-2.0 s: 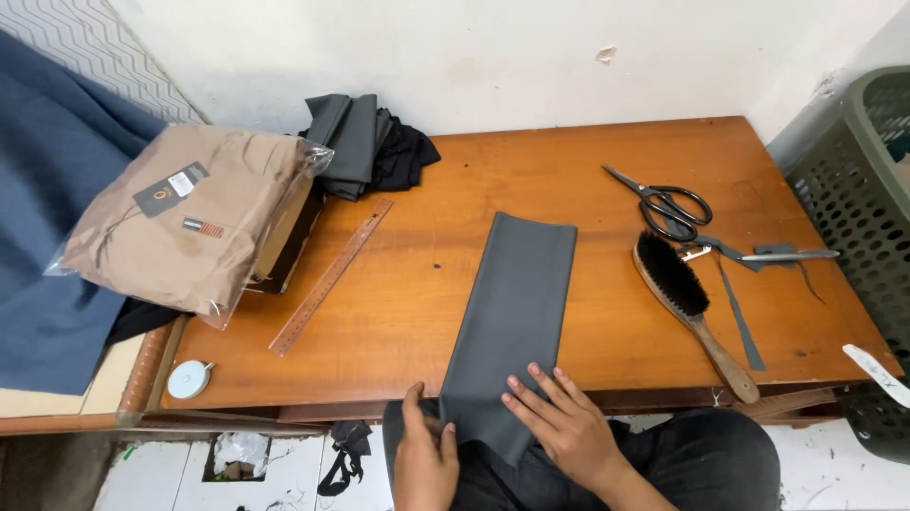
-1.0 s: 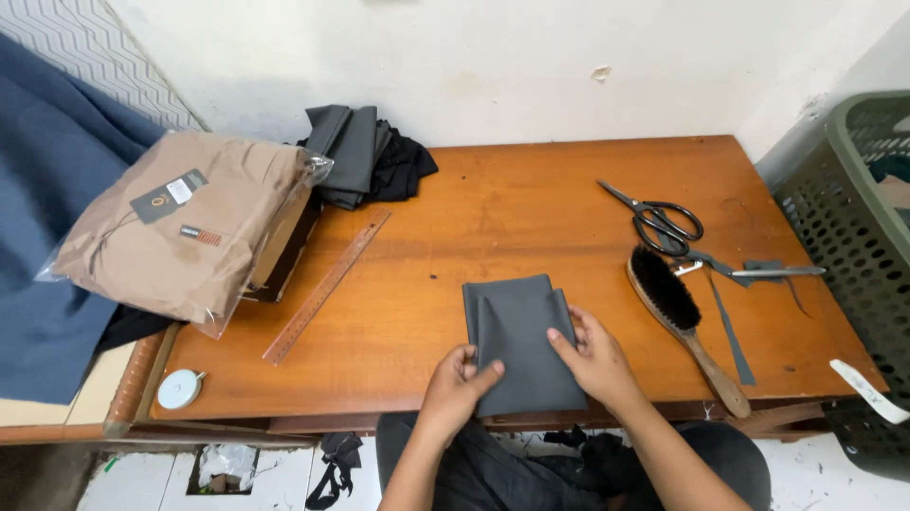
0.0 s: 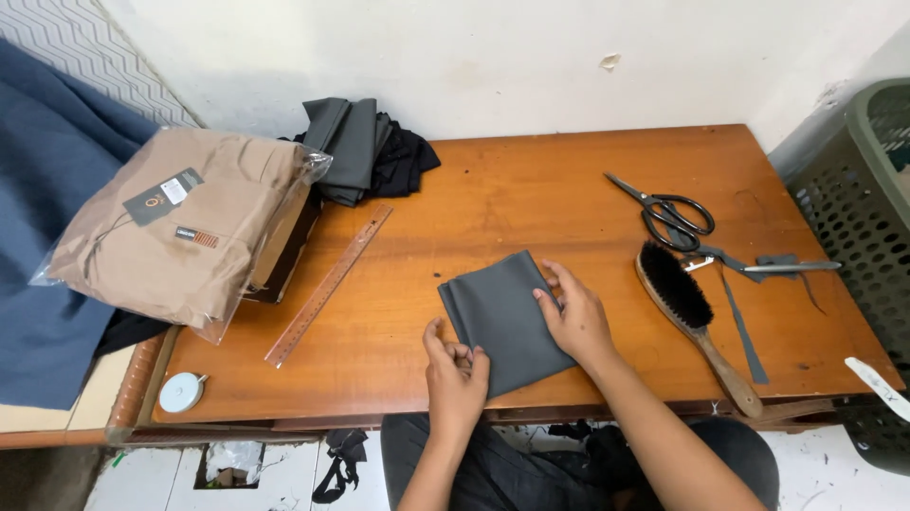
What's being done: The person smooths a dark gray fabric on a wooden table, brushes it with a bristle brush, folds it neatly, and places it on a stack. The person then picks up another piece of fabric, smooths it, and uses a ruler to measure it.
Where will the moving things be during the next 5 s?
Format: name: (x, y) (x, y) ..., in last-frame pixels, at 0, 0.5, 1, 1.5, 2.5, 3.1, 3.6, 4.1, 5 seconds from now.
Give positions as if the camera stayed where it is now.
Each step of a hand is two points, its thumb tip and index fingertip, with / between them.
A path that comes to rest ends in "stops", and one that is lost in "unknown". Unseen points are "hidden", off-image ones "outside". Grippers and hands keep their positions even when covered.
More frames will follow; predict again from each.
dark gray folded fabric strip: (506, 324) (501, 323) (490, 328) (510, 390) (517, 410) (520, 382) (514, 377) (514, 380) (531, 394)
left hand: (476, 349)/(443, 318) (470, 354)/(437, 326) (488, 345)/(479, 303) (474, 412)/(489, 365) (474, 423)/(494, 394) (484, 408)/(483, 410) (477, 384)/(456, 402) (481, 407)/(508, 356) (517, 410)/(512, 384)
right hand: (539, 292)/(544, 263) (526, 287)/(533, 254) (501, 340)/(495, 290) (562, 443)/(522, 403) (566, 422)/(538, 408) (572, 401)/(571, 407) (559, 388)/(575, 340) (549, 401)/(520, 355) (563, 426)/(559, 380)

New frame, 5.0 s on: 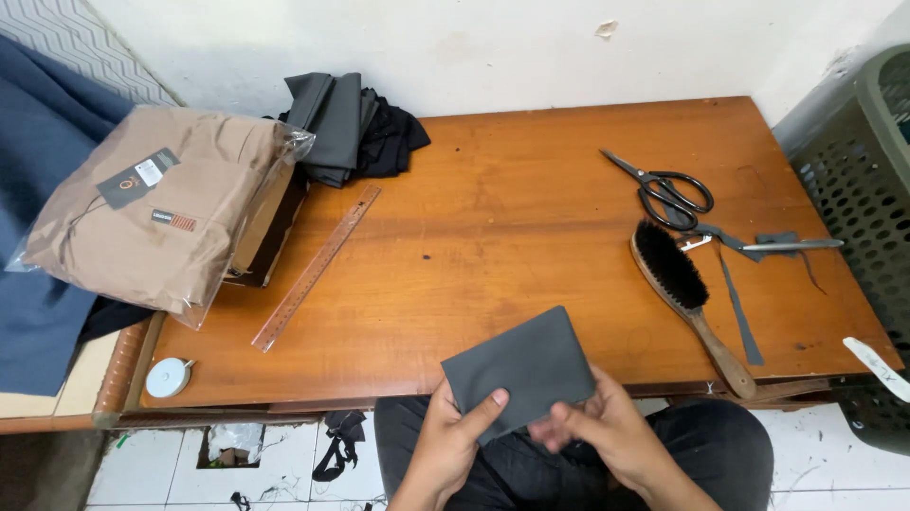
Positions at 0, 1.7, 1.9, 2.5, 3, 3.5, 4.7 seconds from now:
dark gray folded fabric strip: (519, 375) (322, 49) (313, 107) (305, 119) stops
wide dark gray fabric panel: hidden hidden hidden hidden outside outside (688, 336)
left hand: (504, 391)/(500, 365) (357, 322)/(361, 306) (354, 322)/(359, 306) (372, 306)/(366, 284) unknown
right hand: (552, 406)/(549, 360) (351, 66)/(359, 56) (326, 108)/(338, 113) (479, 229)/(466, 205) outside outside (836, 337)/(810, 323)

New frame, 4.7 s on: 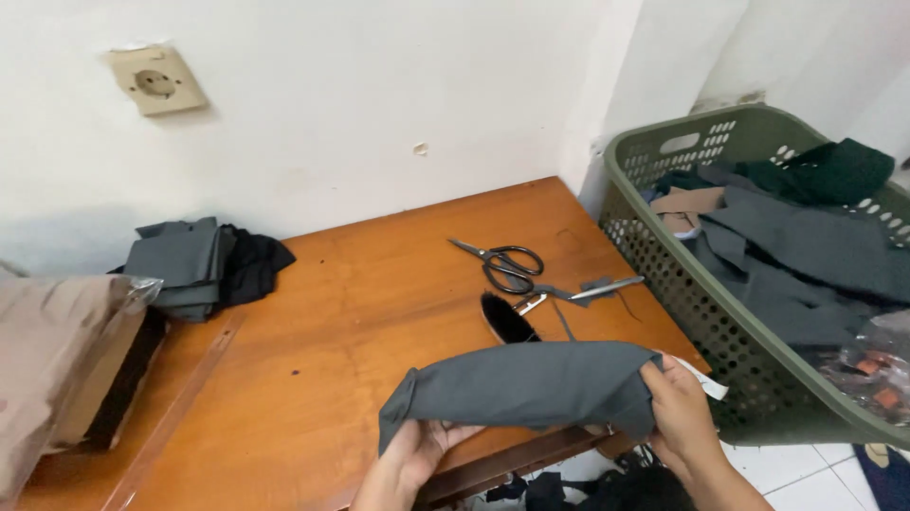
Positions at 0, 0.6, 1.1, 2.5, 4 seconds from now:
wide dark gray fabric panel: (526, 383) (394, 414) (410, 419) (288, 490) (352, 425)
left hand: (426, 374)/(455, 375) (273, 479)/(272, 461) (312, 445)/(313, 445) outside/(174, 505) (289, 408)/(296, 402)
right hand: (642, 354)/(627, 347) (500, 355)/(500, 362) (539, 366)/(535, 322) (424, 388)/(431, 377) (399, 472)/(396, 409)

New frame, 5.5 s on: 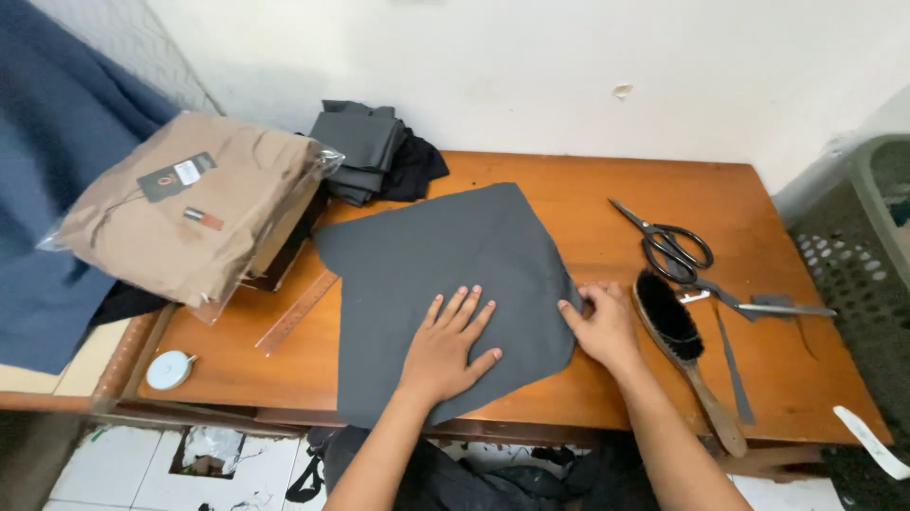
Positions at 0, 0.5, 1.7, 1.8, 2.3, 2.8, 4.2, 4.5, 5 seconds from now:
wide dark gray fabric panel: (444, 298) (450, 304) (447, 320) (447, 319) (447, 321) (446, 321) (450, 317) stops
left hand: (499, 355)/(493, 305) (495, 364)/(492, 312) (563, 371)/(567, 314) (566, 366)/(567, 312) (567, 372)/(568, 314) (565, 402)/(571, 328) (565, 415)/(570, 322) (567, 414)/(569, 320) (569, 392)/(568, 305)
right hand: (562, 309)/(577, 300) (620, 336)/(632, 330) (609, 367)/(616, 372) (618, 381)/(623, 389) (650, 420)/(647, 404) (579, 366)/(581, 360) (657, 431)/(655, 437) (683, 446)/(683, 459) (695, 466)/(694, 480)

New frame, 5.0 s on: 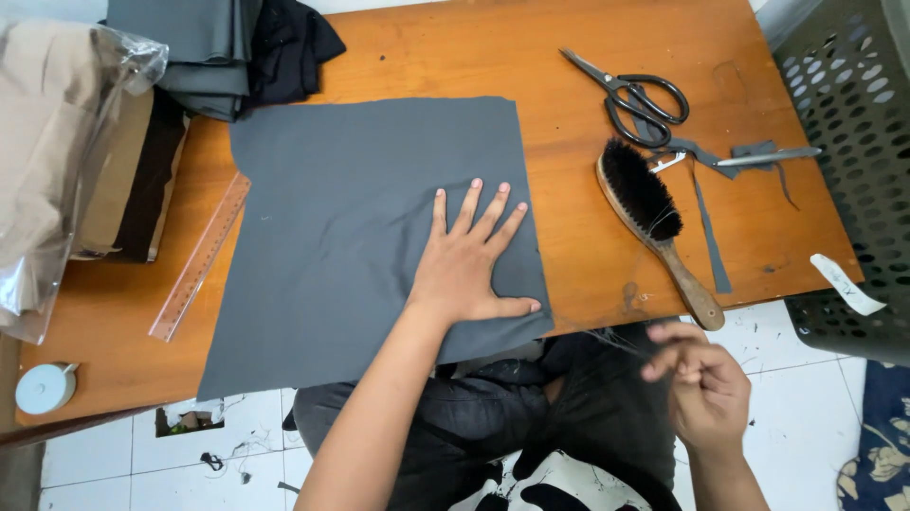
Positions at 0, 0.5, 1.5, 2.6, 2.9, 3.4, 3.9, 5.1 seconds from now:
wide dark gray fabric panel: (380, 241) (384, 242) (384, 241) (380, 249) (380, 248) (382, 249) (374, 258) (375, 261)
left hand: (539, 308)/(526, 205) (535, 340)/(538, 247) (531, 350)/(541, 241) (534, 337)/(531, 240) (560, 350)/(528, 236) (561, 325)/(531, 235) (531, 391)/(525, 272) (548, 374)/(526, 233)
right hand: (681, 363)/(681, 377) (624, 322)/(615, 329) (601, 372)/(640, 412) (578, 328)/(578, 328) (613, 338)/(608, 348) (770, 417)/(736, 410) (769, 376)/(781, 391) (655, 413)/(687, 445)

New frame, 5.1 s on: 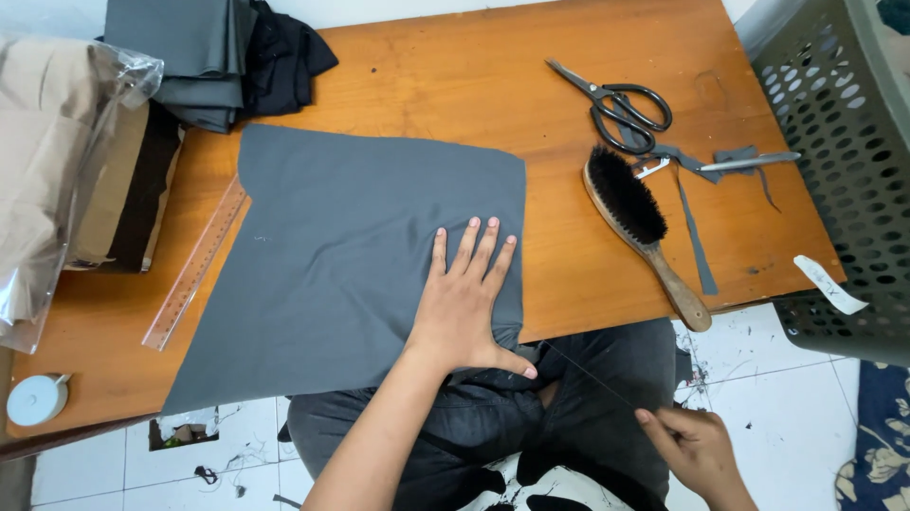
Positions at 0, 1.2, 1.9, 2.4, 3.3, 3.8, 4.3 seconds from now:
wide dark gray fabric panel: (364, 267) (354, 265) (347, 264) (351, 270) (349, 277) stops
left hand: (537, 377)/(512, 238) (494, 272)/(504, 227) (489, 260)/(494, 217) (500, 285)/(498, 237) (497, 298)/(481, 243) (522, 323)/(487, 246) (524, 329)/(487, 245)
right hand: (644, 415)/(676, 445) (508, 353)/(508, 358) (561, 365)/(555, 393) (515, 342)/(524, 335) (546, 304)/(548, 299) (762, 268)/(749, 270) (794, 216)/(784, 162)

